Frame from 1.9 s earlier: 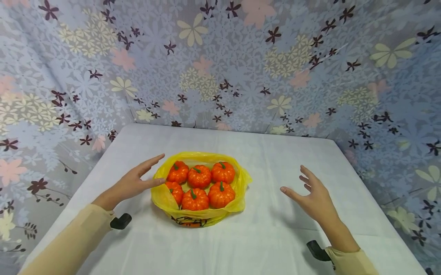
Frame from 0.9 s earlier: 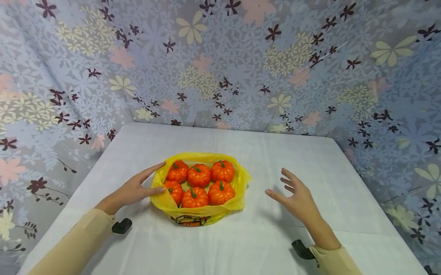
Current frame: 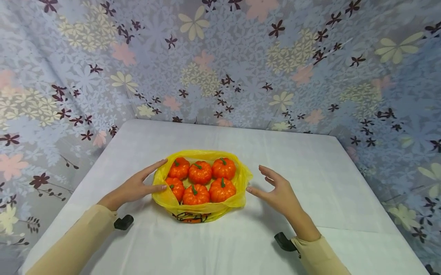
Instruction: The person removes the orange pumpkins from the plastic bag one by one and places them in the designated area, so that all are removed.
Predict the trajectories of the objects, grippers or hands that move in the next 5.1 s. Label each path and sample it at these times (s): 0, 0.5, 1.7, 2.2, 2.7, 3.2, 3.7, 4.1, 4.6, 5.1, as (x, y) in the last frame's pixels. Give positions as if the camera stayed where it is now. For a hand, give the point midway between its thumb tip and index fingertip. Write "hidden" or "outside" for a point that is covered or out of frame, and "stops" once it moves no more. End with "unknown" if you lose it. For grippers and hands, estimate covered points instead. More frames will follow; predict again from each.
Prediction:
small orange pumpkin: (222, 190) (222, 190) (222, 190) (222, 190) (222, 190) (224, 182) (232, 177) (254, 166) (277, 167) (298, 174)
right hand: (258, 177) (247, 177) (229, 187) (228, 189) (227, 189) (230, 181) (239, 176) (260, 166) (283, 167) (305, 172)

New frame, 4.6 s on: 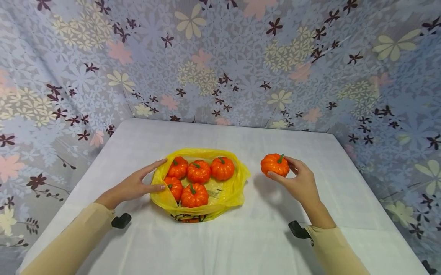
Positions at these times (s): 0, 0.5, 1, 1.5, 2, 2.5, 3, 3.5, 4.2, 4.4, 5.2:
small orange pumpkin: (275, 166) (296, 172) (312, 177) (327, 183) stops
right hand: (281, 165) (303, 171) (320, 175) (336, 180) (334, 180) (335, 178) (330, 159) (305, 157) (270, 162) (262, 162) (234, 166)

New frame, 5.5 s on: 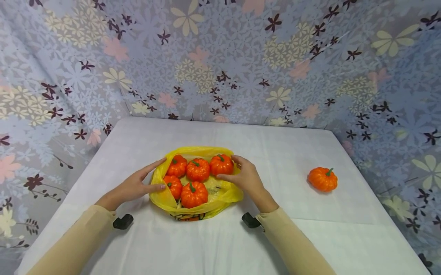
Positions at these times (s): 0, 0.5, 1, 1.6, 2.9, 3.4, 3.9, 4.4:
small orange pumpkin: (221, 166) (222, 165) (222, 165) (236, 155) (287, 169) (295, 176) (297, 177) (299, 178)
right hand: (229, 165) (228, 167) (230, 166) (243, 155) (294, 170) (302, 176) (304, 180) (304, 166)

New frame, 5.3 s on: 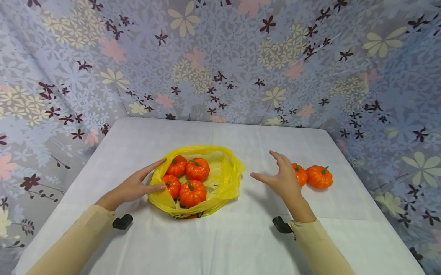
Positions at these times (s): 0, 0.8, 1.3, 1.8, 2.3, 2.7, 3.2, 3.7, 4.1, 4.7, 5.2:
small orange pumpkin: (192, 194) (192, 194) (192, 194) (192, 194) (193, 194) (193, 194) (195, 187) (209, 174) (222, 169) (246, 164) (258, 166)
right hand: (266, 163) (234, 168) (213, 178) (202, 187) (198, 193) (198, 192) (200, 185) (215, 174) (228, 169) (252, 164) (263, 165)

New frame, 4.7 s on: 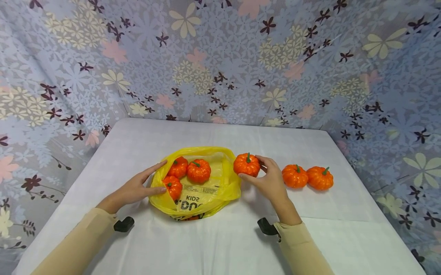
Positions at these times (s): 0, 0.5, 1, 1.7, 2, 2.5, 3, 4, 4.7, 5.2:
small orange pumpkin: (247, 165) (258, 167) (260, 170) (263, 173) stops
right hand: (252, 165) (264, 166) (266, 170) (268, 172) (270, 173) (270, 165) (261, 163) (233, 170) (223, 169) (215, 168)

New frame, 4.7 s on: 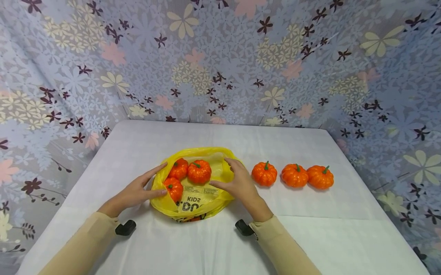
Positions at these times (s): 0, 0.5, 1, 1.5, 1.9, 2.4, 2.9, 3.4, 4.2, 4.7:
small orange pumpkin: (199, 172) (199, 172) (199, 172) (199, 172) (201, 171) (202, 172) (210, 165) (238, 165) (278, 181) (307, 191)
right hand: (222, 169) (215, 168) (209, 169) (207, 170) (207, 171) (208, 171) (217, 164) (244, 164) (286, 180) (315, 190)

